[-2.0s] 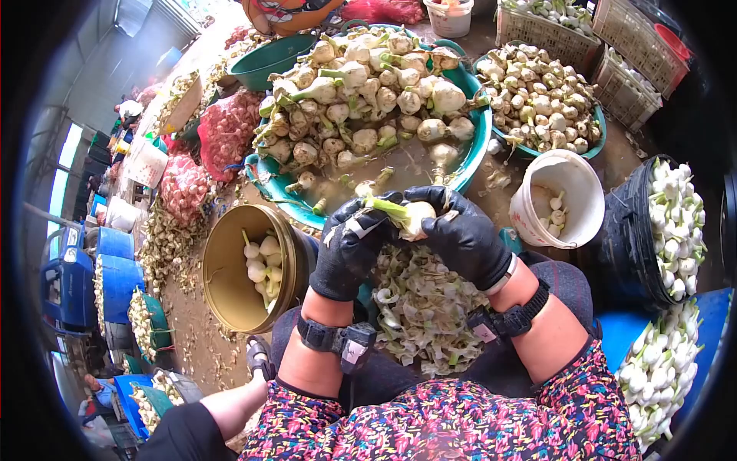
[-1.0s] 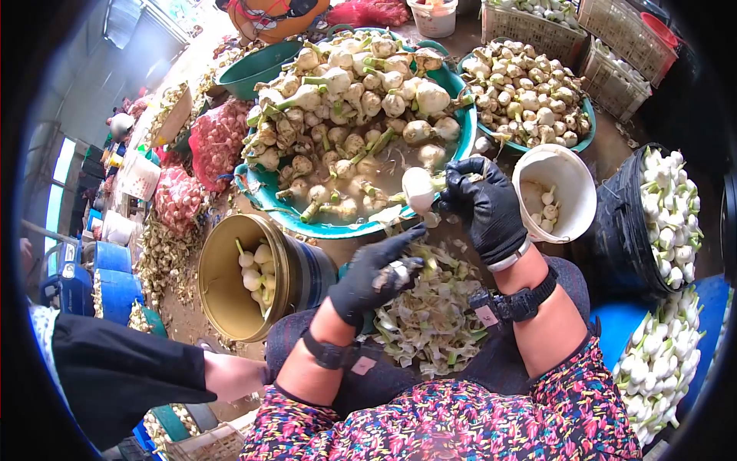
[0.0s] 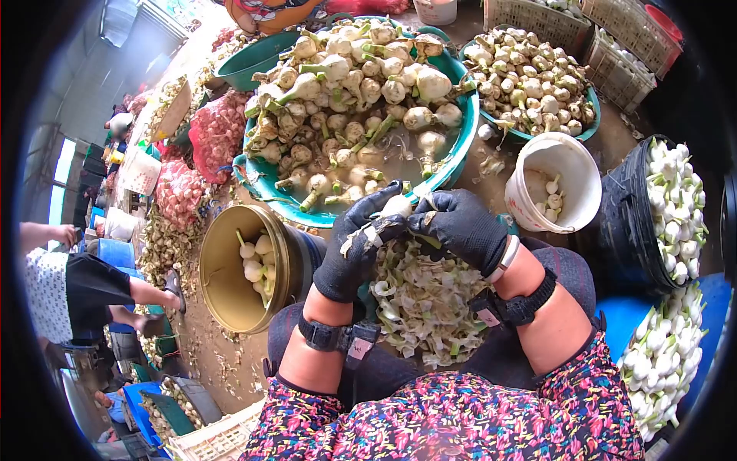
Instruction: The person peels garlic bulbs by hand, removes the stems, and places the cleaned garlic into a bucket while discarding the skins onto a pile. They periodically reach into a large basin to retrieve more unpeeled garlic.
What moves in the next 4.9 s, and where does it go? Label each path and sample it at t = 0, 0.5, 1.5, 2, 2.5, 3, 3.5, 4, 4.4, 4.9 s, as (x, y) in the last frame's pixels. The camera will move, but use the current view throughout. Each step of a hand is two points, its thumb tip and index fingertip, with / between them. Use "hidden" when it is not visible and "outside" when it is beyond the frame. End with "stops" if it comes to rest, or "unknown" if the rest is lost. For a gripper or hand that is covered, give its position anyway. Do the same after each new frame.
garlic bulb with green stem: (397, 209) (397, 206) (399, 199) (413, 197) (383, 198) (497, 162) hidden hidden hidden hidden
left hand: (401, 219)/(399, 189) (390, 222)/(389, 187) (387, 215)/(379, 200) (371, 212)/(369, 200) (352, 210)/(373, 180) (365, 200)/(370, 177) (387, 183)/(395, 175) (367, 202)/(379, 194) (353, 205)/(366, 191) (360, 205)/(373, 188)
right hand: (412, 220)/(413, 225) (414, 207)/(412, 219) (404, 204)/(419, 206) (432, 198)/(426, 193) (435, 193)/(425, 192) (489, 169)/(497, 139) (454, 182)/(455, 163) (383, 228)/(391, 172) (380, 226)/(388, 164) (388, 220)/(390, 162)

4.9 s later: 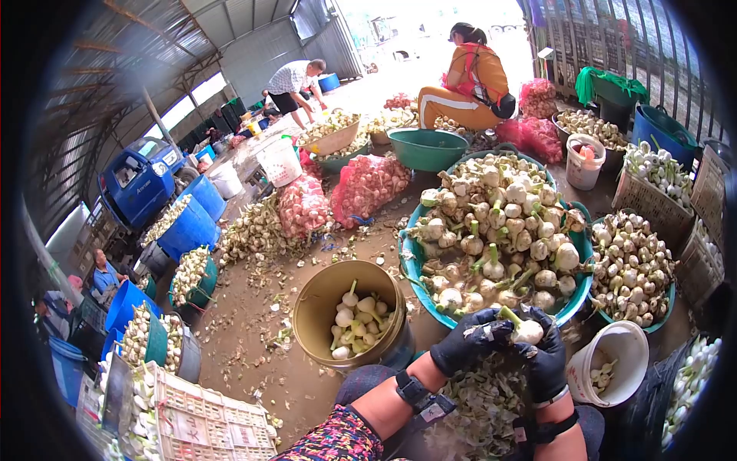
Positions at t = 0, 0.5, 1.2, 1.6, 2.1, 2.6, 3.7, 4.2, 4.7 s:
garlic bulb with green stem: (527, 332) (508, 368) (507, 331) (506, 328) (408, 295) hidden hidden hidden hidden
garlic bulb with thick stem: hidden hidden hidden hidden (513, 319) (525, 312) (515, 339) (514, 344) (521, 345)
left hand: (508, 327)/(517, 320) (505, 348)/(512, 334) (500, 328)/(499, 318) (494, 329)/(497, 321) (401, 282)/(399, 276) (505, 318)/(514, 316) (492, 339)/(497, 334) (498, 348)/(503, 339) (498, 345)/(502, 339)
right hand: (517, 344)/(533, 308) (525, 352)/(499, 350) (514, 362)/(511, 355) (499, 366)/(504, 359) (509, 378)/(514, 374) (523, 359)/(523, 349) (508, 350)/(518, 324) (524, 337)/(516, 327) (518, 342)/(513, 341)

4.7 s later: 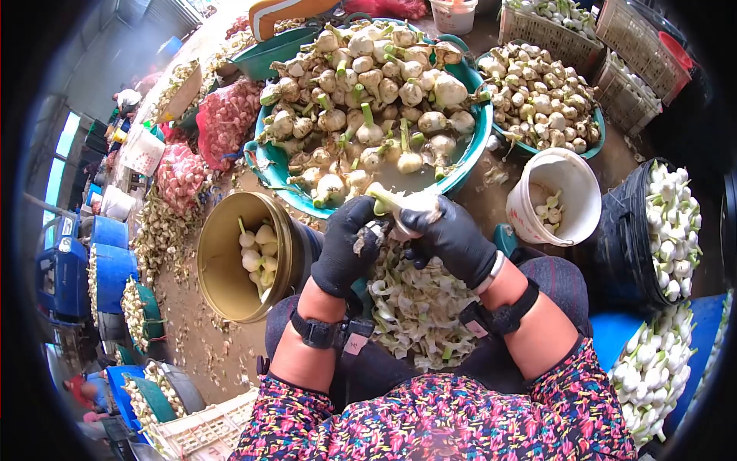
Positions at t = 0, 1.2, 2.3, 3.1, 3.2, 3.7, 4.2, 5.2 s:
garlic bulb with thick stem: (417, 211) (379, 194) (356, 180) hidden hidden hidden hidden hidden
left hand: (388, 223)/(390, 213) (361, 213)/(369, 204) (315, 197)/(319, 176) (366, 189)/(359, 169) (361, 181)/(359, 166) (383, 230)/(389, 217) (381, 216)/(389, 209) (389, 236)/(387, 214)
right hand: (408, 210)/(406, 209) (423, 236)/(413, 227) (477, 170)/(475, 169) (425, 217)/(421, 210) (422, 219)/(418, 201) (399, 229)/(394, 203) (407, 216)/(403, 190) (415, 204)/(394, 218)

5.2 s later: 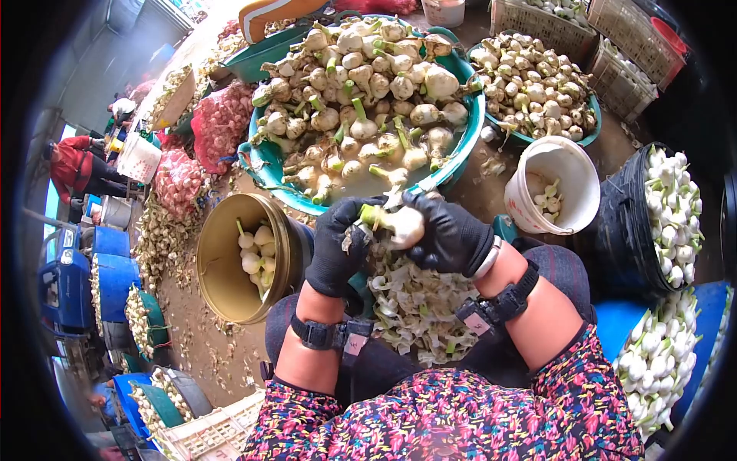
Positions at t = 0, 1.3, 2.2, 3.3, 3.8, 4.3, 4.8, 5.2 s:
garlic bulb with long stem: (396, 177) (396, 177) (396, 177) (401, 204) (406, 210) (413, 210) (365, 198) (376, 190)
left hand: (382, 230)/(380, 208) (384, 214)/(387, 196) (346, 187)/(351, 166) (376, 216)/(383, 200) (375, 217)/(381, 204) (384, 226)/(385, 200) (350, 207)/(349, 195) (356, 200)/(359, 182)
right hand: (407, 196)/(387, 212) (406, 224)/(414, 212) (407, 249)/(409, 238) (402, 216)/(398, 180) (414, 185)/(397, 190) (421, 183)/(398, 194) (420, 228)/(419, 226) (406, 243)/(404, 235)

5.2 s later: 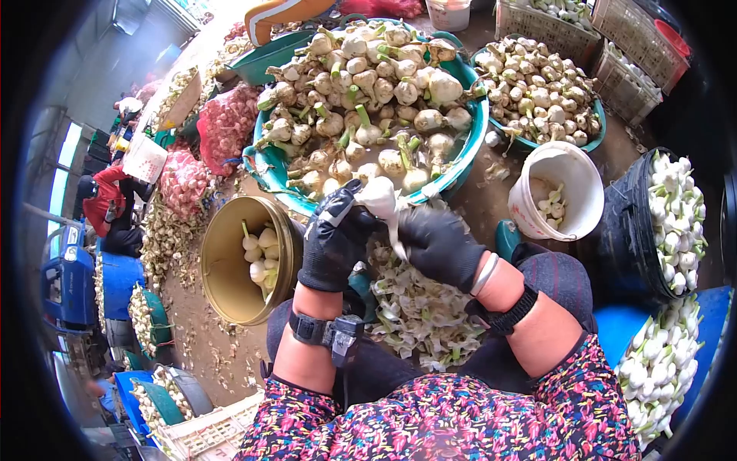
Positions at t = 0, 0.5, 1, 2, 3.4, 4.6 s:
garlic bulb with long stem: (378, 196) (520, 159) hidden hidden hidden hidden
garlic bulb with green stem: hidden hidden (365, 161) (410, 204) (403, 213) (395, 204)
left hand: (358, 205)/(361, 188) (356, 180)/(358, 164) (375, 174)/(377, 161) (391, 219)/(393, 206) (383, 222)/(386, 199) (379, 213)/(376, 199)
right hand: (407, 249)/(405, 240) (494, 156)/(509, 138) (439, 195)/(444, 167) (408, 216)/(404, 182) (405, 212)/(406, 187) (421, 219)/(426, 213)

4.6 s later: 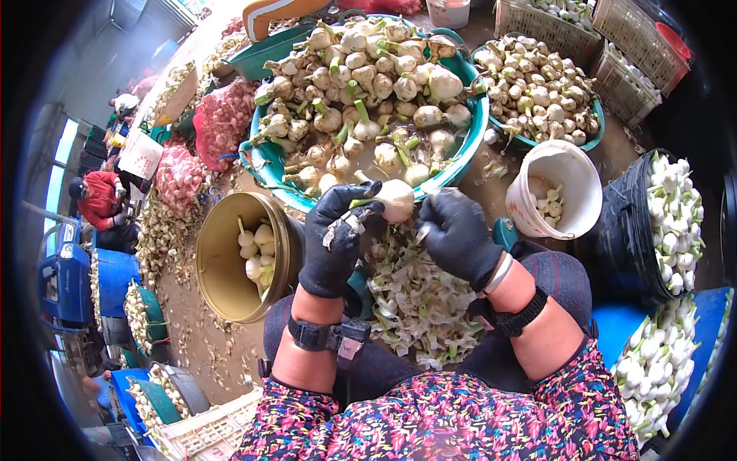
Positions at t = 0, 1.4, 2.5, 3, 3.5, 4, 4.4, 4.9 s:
garlic bulb with short stem: hidden hidden (377, 188) (392, 200) (398, 199) (397, 226) (403, 213) (377, 207)
left hand: (379, 210)/(377, 195) (400, 226)/(392, 210) (358, 185)/(372, 162) (369, 207)/(377, 190) (377, 215)/(377, 197) (375, 218)/(374, 200) (375, 225)/(382, 204) (362, 205)/(363, 193)
right hand: (421, 216)/(426, 210) (425, 204)/(428, 207) (417, 237)/(417, 222) (389, 226)/(393, 172) (396, 219)/(400, 176) (401, 200)/(384, 217) (414, 187)/(390, 199) (414, 288)/(407, 266)

